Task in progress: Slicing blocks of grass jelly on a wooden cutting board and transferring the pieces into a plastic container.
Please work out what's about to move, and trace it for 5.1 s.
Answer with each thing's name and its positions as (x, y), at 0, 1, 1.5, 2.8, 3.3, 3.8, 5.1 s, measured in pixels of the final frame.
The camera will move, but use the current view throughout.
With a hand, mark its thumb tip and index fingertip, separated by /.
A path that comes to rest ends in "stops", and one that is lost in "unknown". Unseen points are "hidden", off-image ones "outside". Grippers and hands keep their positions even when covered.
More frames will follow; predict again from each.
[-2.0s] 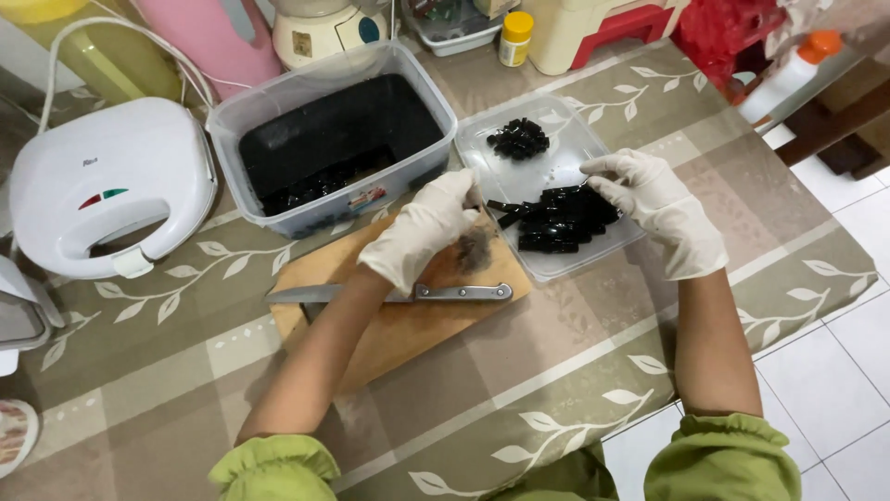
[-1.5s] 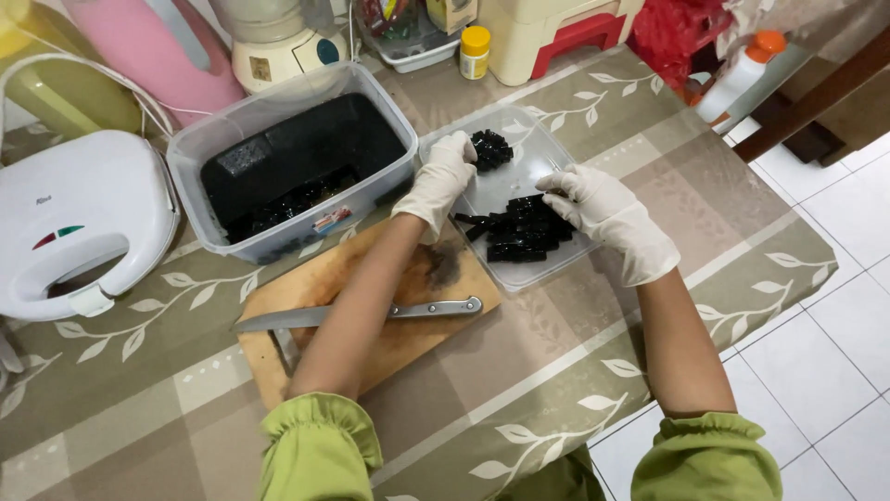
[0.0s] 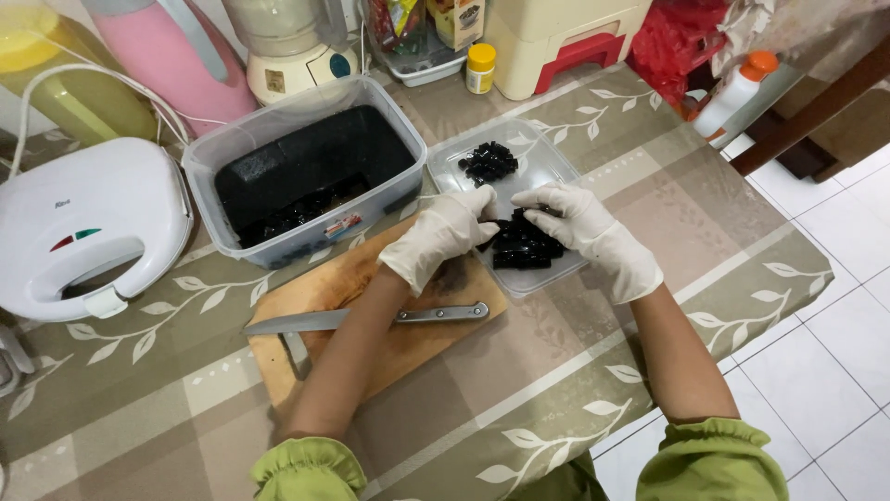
metal kitchen knife: (389, 317) (389, 317) (389, 317) (389, 317) (389, 317) (372, 312) (429, 295)
black grass jelly strip: (501, 223) (362, 276) (368, 280) (363, 278) (357, 283) (357, 283) (370, 275)
left hand: (497, 229)/(493, 217) (353, 288)/(347, 278) (357, 293)/(351, 283) (354, 300)/(332, 289) (329, 289)/(312, 279) (301, 267)/(285, 263) (380, 279)/(362, 270)
right hand: (523, 216)/(511, 200) (366, 271)/(362, 261) (376, 270)/(373, 263) (373, 275)/(371, 259) (383, 287)/(370, 260) (404, 327)/(369, 300) (471, 342)/(442, 310)

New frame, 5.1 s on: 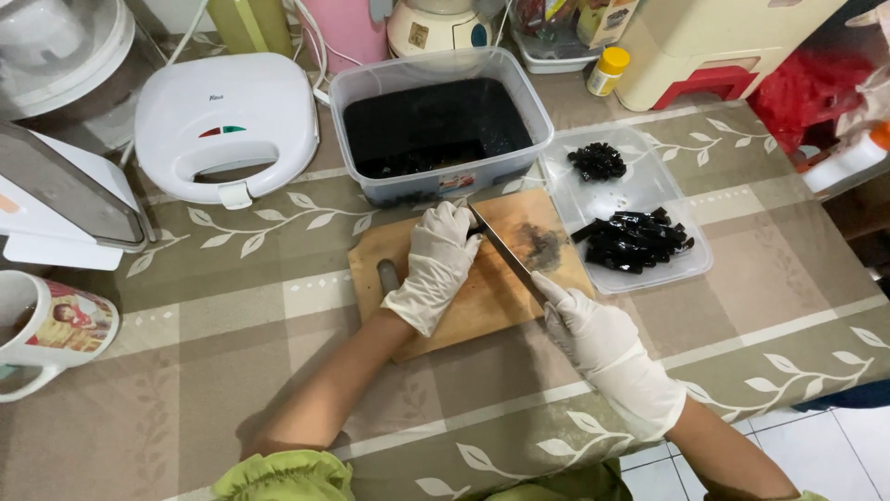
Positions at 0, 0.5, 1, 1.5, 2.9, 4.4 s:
metal kitchen knife: (517, 267) (513, 267) (514, 264) (506, 272) (499, 274) (499, 274)
left hand: (478, 239)/(466, 227) (476, 239)/(466, 230) (469, 242)/(456, 233) (470, 242)/(456, 233) (461, 244)/(451, 238) (450, 247)/(440, 240)
right hand: (556, 318)/(539, 281) (544, 313)/(529, 278) (549, 312)/(533, 277) (540, 316)/(524, 283) (534, 326)/(520, 288) (532, 327)/(517, 290)

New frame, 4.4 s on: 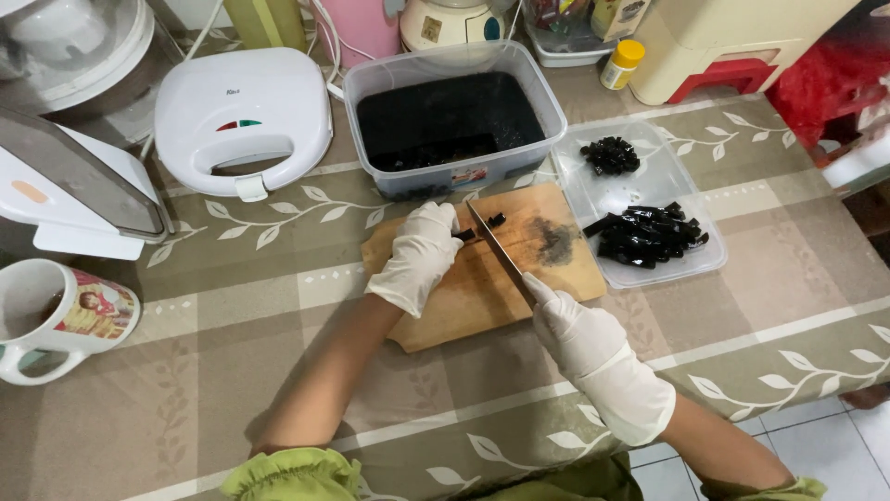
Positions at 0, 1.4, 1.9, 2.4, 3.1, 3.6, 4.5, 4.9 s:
metal kitchen knife: (510, 267) (503, 266) (493, 275) (493, 275) (495, 279) (495, 266) (456, 273) (469, 282)
left hand: (462, 240)/(451, 233) (456, 245)/(444, 241) (463, 242)/(447, 239) (465, 238)/(447, 237) (458, 241)/(445, 238) (440, 194)/(429, 191) (451, 242)/(449, 219) (452, 243)/(451, 216)
right hand: (543, 319)/(528, 283) (548, 322)/(522, 286) (535, 325)/(505, 290) (528, 325)/(502, 284) (544, 324)/(503, 286) (526, 297)/(517, 274) (490, 284)/(469, 269) (481, 246)/(480, 227)

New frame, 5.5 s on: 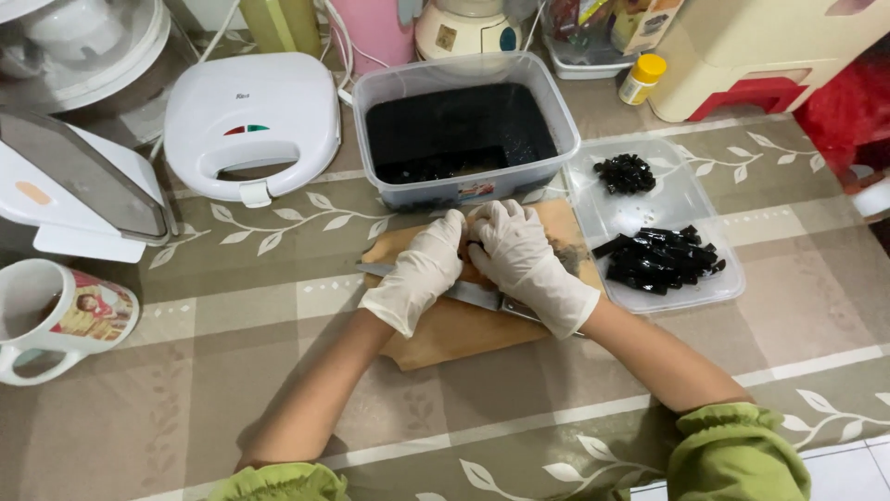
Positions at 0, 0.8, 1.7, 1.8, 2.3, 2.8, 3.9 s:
black grass jelly strip: (471, 246) (487, 242) (487, 242) (487, 242) (491, 242) (489, 242) (643, 171)
left hand: (465, 254)/(459, 220) (542, 263)/(546, 233) (615, 192)/(629, 168) (620, 198)/(635, 173) (475, 251)/(469, 229) (485, 254)/(477, 237) (550, 247)/(541, 244)
right hand: (470, 250)/(481, 237) (655, 182)/(656, 177) (651, 178)/(647, 169) (650, 176)/(650, 167) (527, 237)/(512, 217) (494, 253)/(504, 231) (645, 176)/(649, 172)

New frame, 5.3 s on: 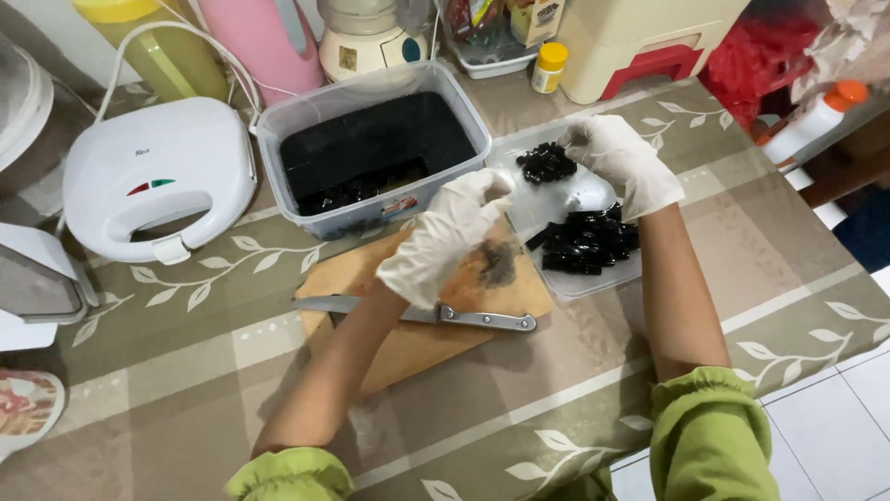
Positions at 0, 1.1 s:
left hand: (510, 204)/(511, 190) (431, 265)/(422, 251)
right hand: (571, 157)/(566, 148) (427, 263)/(432, 250)

